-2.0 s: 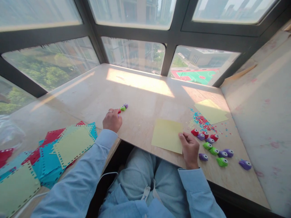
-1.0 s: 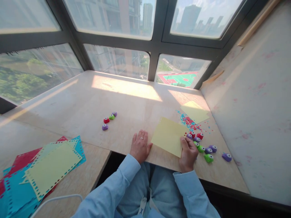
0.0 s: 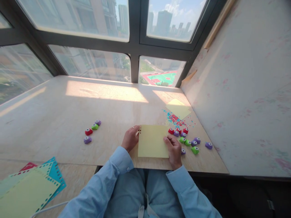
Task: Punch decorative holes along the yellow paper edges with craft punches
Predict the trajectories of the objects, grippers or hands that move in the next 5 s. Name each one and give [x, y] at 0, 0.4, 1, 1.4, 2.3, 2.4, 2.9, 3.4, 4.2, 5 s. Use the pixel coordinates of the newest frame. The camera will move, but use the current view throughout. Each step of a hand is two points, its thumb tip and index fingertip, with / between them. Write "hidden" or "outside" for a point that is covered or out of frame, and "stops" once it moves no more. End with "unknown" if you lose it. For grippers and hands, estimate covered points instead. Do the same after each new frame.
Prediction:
yellow paper sheet with partly punched edges: [154, 141] [148, 149] [148, 154] [148, 156] [142, 146] [137, 144] [134, 144] [145, 142] stops
purple craft punch: [183, 151] [183, 151] [183, 151] [183, 151] [183, 151] [183, 151] [183, 151] [183, 151] [172, 144] [160, 139]
left hand: [140, 132]/[144, 130] [133, 130]/[131, 128] [155, 125]/[155, 122] [163, 120]/[168, 117] [135, 136]/[132, 135] [129, 137]/[127, 137] [127, 136]/[125, 137] [136, 133]/[133, 129] [151, 150]/[151, 141] [152, 151]/[151, 141]
right hand: [165, 138]/[164, 138] [159, 145]/[158, 144] [160, 150]/[158, 149] [159, 148]/[156, 149] [154, 140]/[153, 141] [151, 138]/[148, 140] [159, 131]/[159, 127] [178, 142]/[177, 139] [172, 144]/[170, 140] [161, 140]/[157, 138]

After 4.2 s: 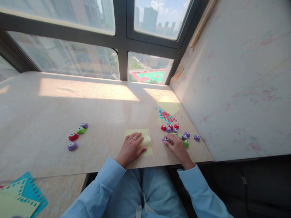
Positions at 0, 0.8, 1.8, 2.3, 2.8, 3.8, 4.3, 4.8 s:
purple craft punch: [165, 140] [153, 137] [150, 135] [149, 138] [149, 136] stops
right hand: [165, 141]/[163, 137] [154, 138]/[151, 136] [151, 137]/[148, 134] [151, 140]/[149, 137] [151, 138]/[149, 135] stops

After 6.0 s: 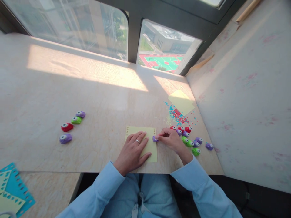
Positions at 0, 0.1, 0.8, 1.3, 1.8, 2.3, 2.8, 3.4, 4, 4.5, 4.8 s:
purple craft punch: [156, 139] [155, 138] [158, 138] [171, 139] [162, 145] [141, 143] [118, 134] stops
right hand: [155, 137]/[159, 139] [155, 137]/[159, 139] [158, 138]/[157, 134] [171, 140]/[171, 135] [163, 147]/[161, 140] [152, 148]/[149, 140] [161, 155]/[159, 146] [159, 158]/[159, 147] [157, 149]/[155, 143] [154, 143]/[152, 142] [153, 141]/[151, 140]

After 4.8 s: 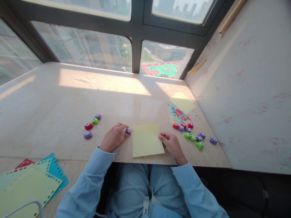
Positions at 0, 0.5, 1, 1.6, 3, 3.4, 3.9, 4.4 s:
purple craft punch: [128, 131] [130, 131] [133, 131] [133, 131] [135, 132] stops
left hand: [125, 133]/[129, 129] [124, 132]/[132, 130] [132, 133]/[135, 129] [135, 131]/[136, 130] [136, 133]/[136, 131] [136, 133]/[136, 131] [127, 126]/[126, 130] [138, 130]/[129, 135]
right hand: [158, 135]/[157, 135] [159, 135]/[157, 135] [158, 133]/[156, 134] [151, 141]/[147, 136] [152, 141]/[148, 137] [151, 141]/[148, 137] [157, 136]/[153, 134] [161, 134]/[157, 134]

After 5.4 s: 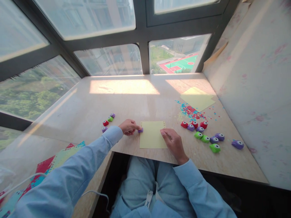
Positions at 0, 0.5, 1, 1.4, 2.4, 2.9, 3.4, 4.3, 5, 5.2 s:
purple craft punch: [140, 130] [141, 130] [139, 129] [137, 129] [118, 134] [102, 134] stops

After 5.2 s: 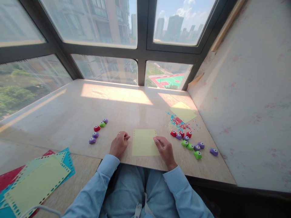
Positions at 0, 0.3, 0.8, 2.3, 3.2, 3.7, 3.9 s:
left hand: [128, 136]/[128, 138] [140, 127]/[137, 130] [162, 126]/[158, 126] [166, 126]/[165, 124] [151, 125]/[151, 127] [142, 138]/[140, 144] [139, 139]/[136, 145]
right hand: [156, 139]/[154, 139] [158, 139]/[155, 139] [159, 138]/[156, 139] [160, 137]/[157, 138] [162, 139]/[159, 140] [173, 151]/[169, 151] [172, 151]/[168, 151]

